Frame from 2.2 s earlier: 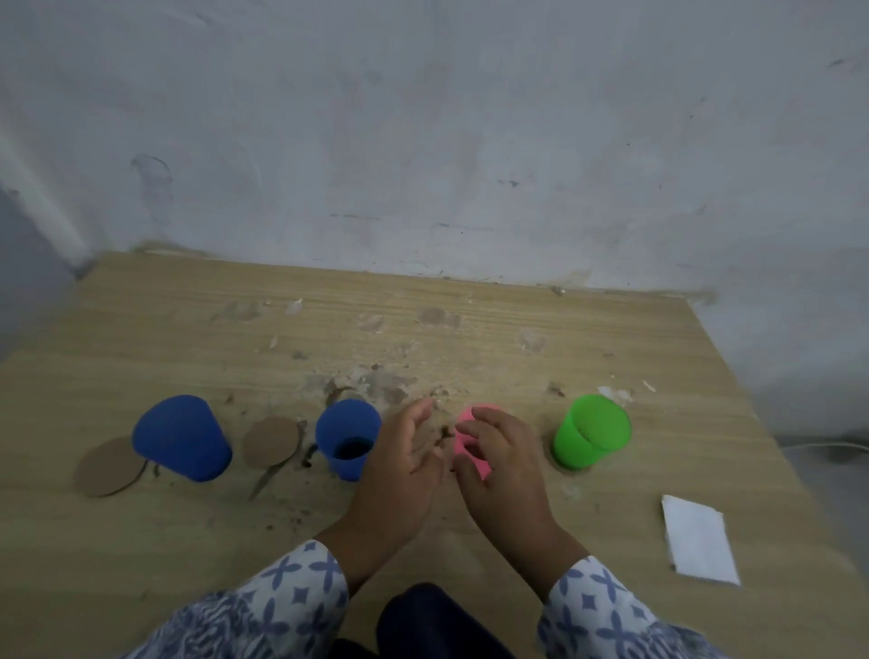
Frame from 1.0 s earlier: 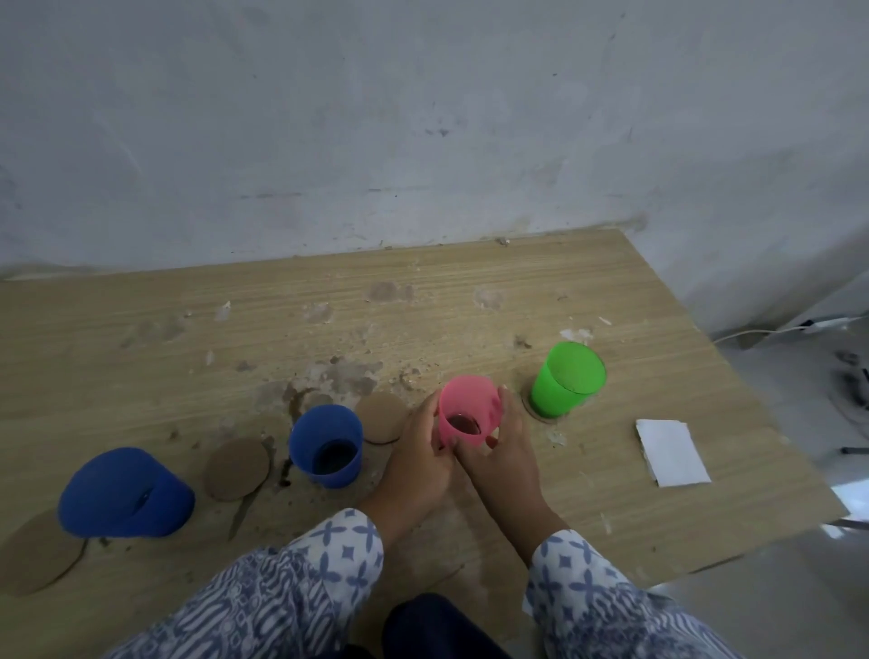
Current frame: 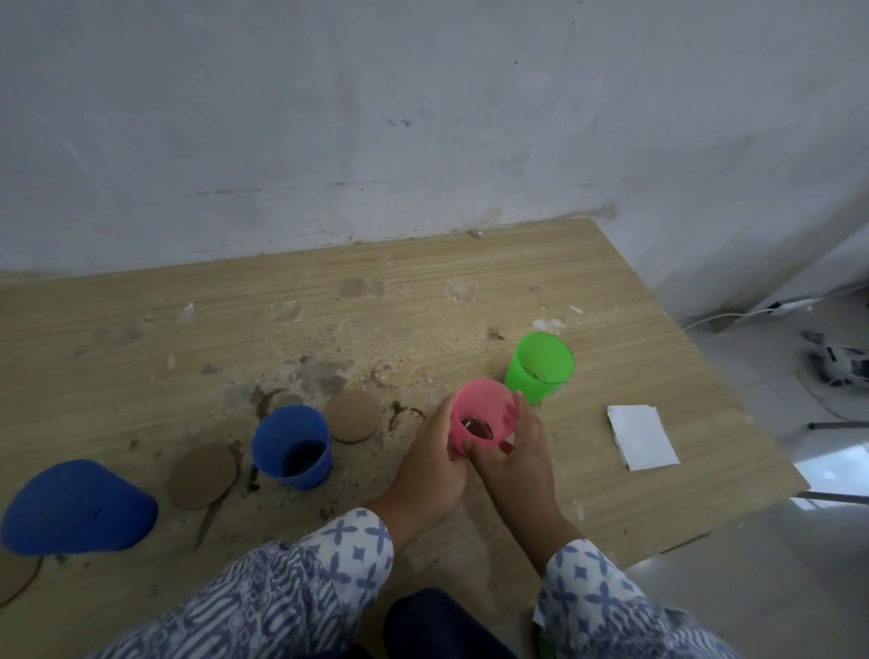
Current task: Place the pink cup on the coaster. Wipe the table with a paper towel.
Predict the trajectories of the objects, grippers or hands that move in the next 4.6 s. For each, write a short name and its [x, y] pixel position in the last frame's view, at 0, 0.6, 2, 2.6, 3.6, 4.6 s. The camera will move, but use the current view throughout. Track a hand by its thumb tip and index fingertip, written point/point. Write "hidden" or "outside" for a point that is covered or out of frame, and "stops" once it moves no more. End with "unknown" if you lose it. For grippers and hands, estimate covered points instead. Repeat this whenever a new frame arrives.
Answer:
white paper towel: [642, 436] [642, 436] [642, 436] [642, 436] [646, 420] [670, 419]
left hand: [464, 450]/[461, 390] [425, 480]/[420, 413] [378, 484]/[368, 432] [453, 515]/[457, 456] [612, 434]/[601, 398] [662, 426]/[662, 429]
right hand: [462, 439]/[515, 389] [454, 496]/[484, 459] [379, 456]/[368, 424] [465, 517]/[451, 489] [641, 443]/[622, 449] [650, 442]/[661, 417]

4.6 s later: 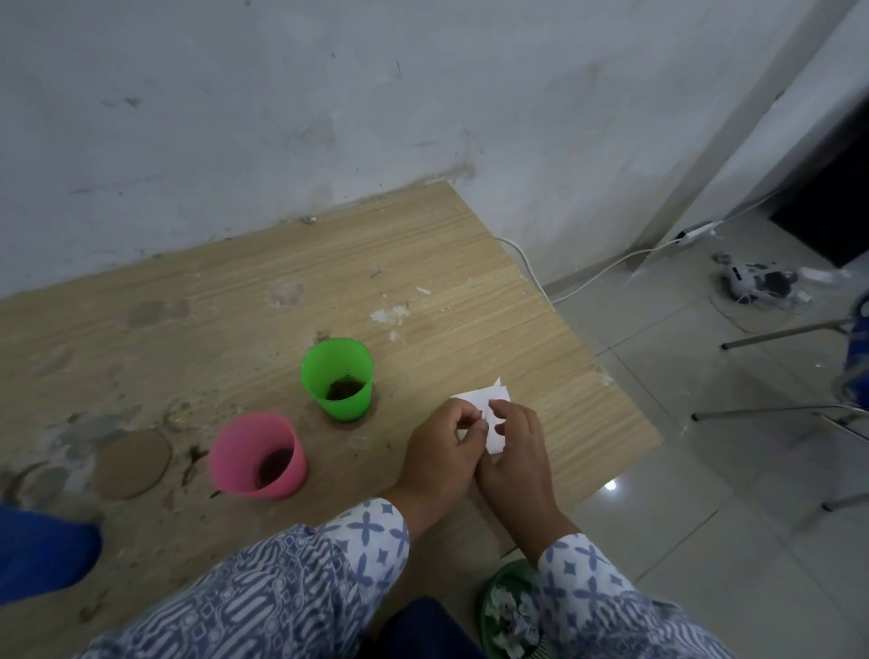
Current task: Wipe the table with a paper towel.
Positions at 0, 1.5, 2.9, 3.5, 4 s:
white paper towel: [486, 412] [148, 515] [173, 455] [187, 474] [179, 470]
left hand: [483, 420]/[483, 424] [148, 535]/[155, 502] [177, 565]/[163, 500] [190, 566]/[184, 514] [185, 567]/[175, 510]
right hand: [478, 438]/[488, 407] [170, 529]/[167, 529] [184, 471]/[186, 469] [202, 496]/[207, 488] [198, 482]/[211, 479]

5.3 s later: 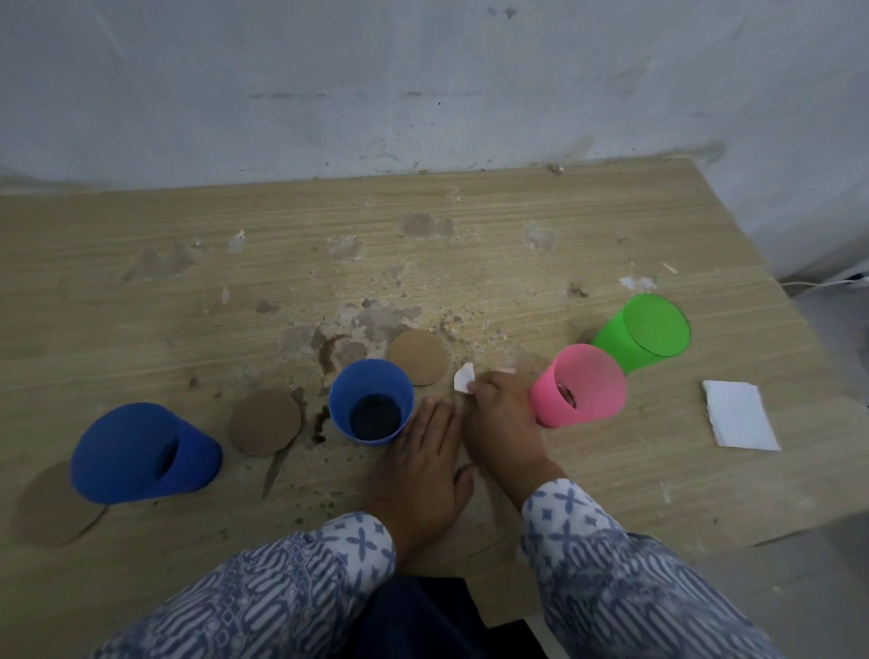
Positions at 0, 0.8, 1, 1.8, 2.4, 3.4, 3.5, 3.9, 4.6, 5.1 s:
white paper towel: [468, 378] [472, 381] [461, 372] [468, 364] [473, 391] [481, 373] [476, 363] [481, 368] [468, 382] [465, 407]
right hand: [478, 417]/[476, 402] [480, 432]/[481, 403] [466, 398]/[466, 381] [468, 386]/[471, 371] [468, 415]/[474, 415] [475, 420]/[483, 409] [467, 393]/[474, 370] [474, 406]/[477, 383] [462, 417]/[461, 396] [474, 420]/[465, 419]

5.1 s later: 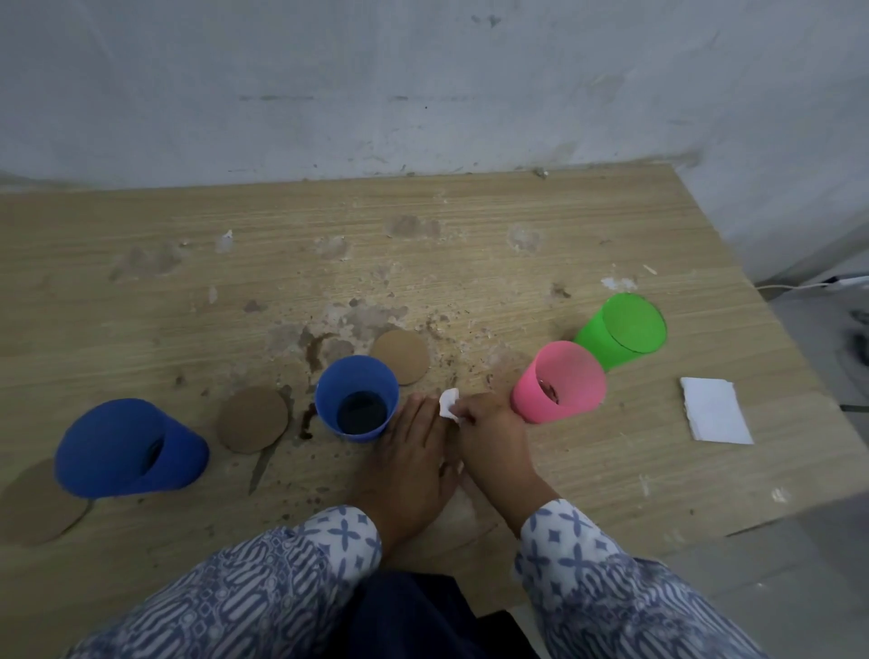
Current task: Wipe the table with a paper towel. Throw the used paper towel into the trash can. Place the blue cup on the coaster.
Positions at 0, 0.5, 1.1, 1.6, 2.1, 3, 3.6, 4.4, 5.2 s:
white paper towel: [451, 404] [466, 405] [465, 419] [496, 453] [590, 502] outside [694, 647] hidden hidden
left hand: [455, 456]/[446, 401] [450, 423]/[453, 389] [467, 424]/[463, 417] [497, 454]/[499, 445] [574, 509]/[574, 497] outside/[747, 658] [689, 654]/[700, 650] [752, 640]/[750, 611] [578, 477]/[595, 470]
right hand: [460, 416]/[451, 416] [459, 425]/[458, 401] [474, 420]/[460, 429] [505, 458]/[501, 446] [591, 514]/[586, 501] outside [683, 653]/[696, 647] [755, 643]/[761, 630] [585, 489]/[581, 480]

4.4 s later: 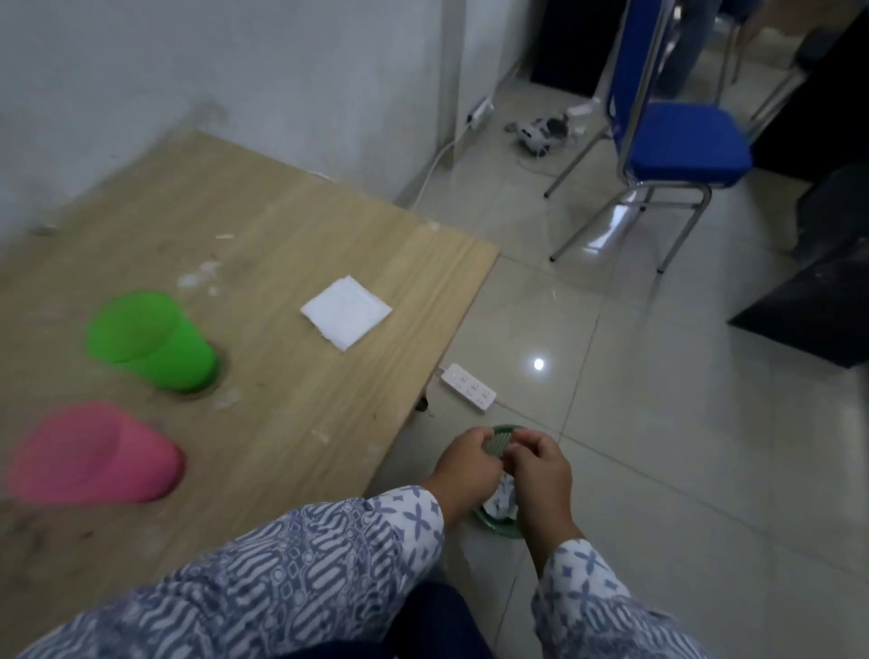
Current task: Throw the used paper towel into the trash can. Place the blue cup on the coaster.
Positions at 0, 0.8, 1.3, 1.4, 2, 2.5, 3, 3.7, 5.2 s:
round brown coaster: outside outside outside outside outside outside [2, 557] [22, 544] outside
left hand: [500, 454]/[497, 427] [128, 552]/[138, 527] outside outside outside [0, 598]/outside [52, 576]/[41, 529] [37, 569]/outside [91, 512]/[34, 466]
right hand: [512, 448]/[507, 434] [146, 555]/[96, 570] outside outside outside outside [90, 571]/[62, 541] [77, 569]/[52, 525] [18, 535]/outside

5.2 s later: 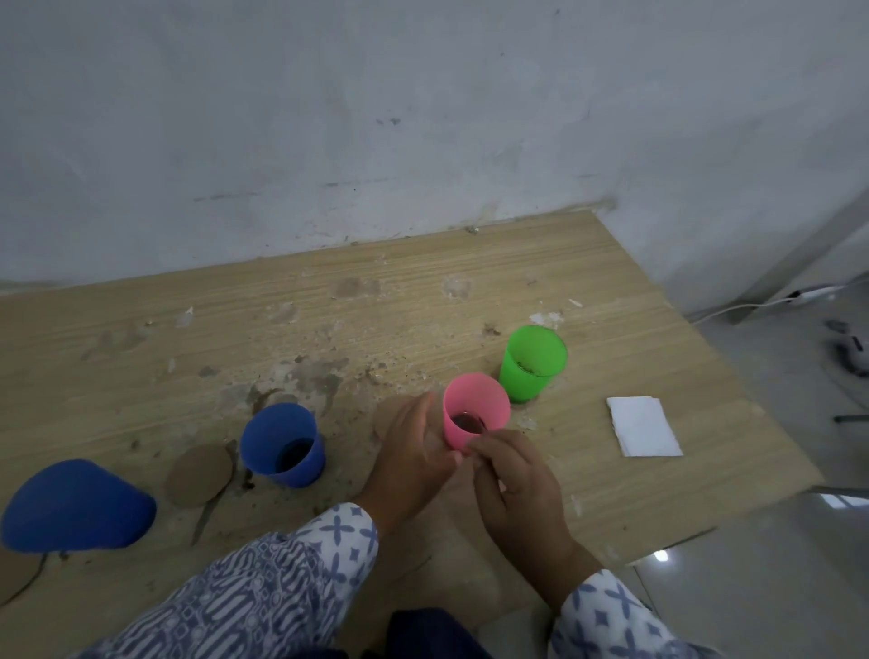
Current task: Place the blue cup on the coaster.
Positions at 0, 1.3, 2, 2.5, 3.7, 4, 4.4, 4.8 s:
pink plastic cup: [474, 410] [408, 391] [400, 394] stops
left hand: [459, 445]/[449, 394] [433, 411]/[390, 363] [431, 412]/[384, 368] [432, 414]/[363, 361] [265, 452]/[204, 391] [262, 457]/[231, 393] [269, 461]/[258, 404] [271, 470]/[263, 412]
right hand: [477, 452]/[464, 436] [424, 411]/[419, 367] [416, 414]/[408, 369] [426, 414]/[429, 363] [278, 442]/[259, 388] [255, 460]/[277, 385] [254, 468]/[245, 410] [251, 474]/[269, 414]

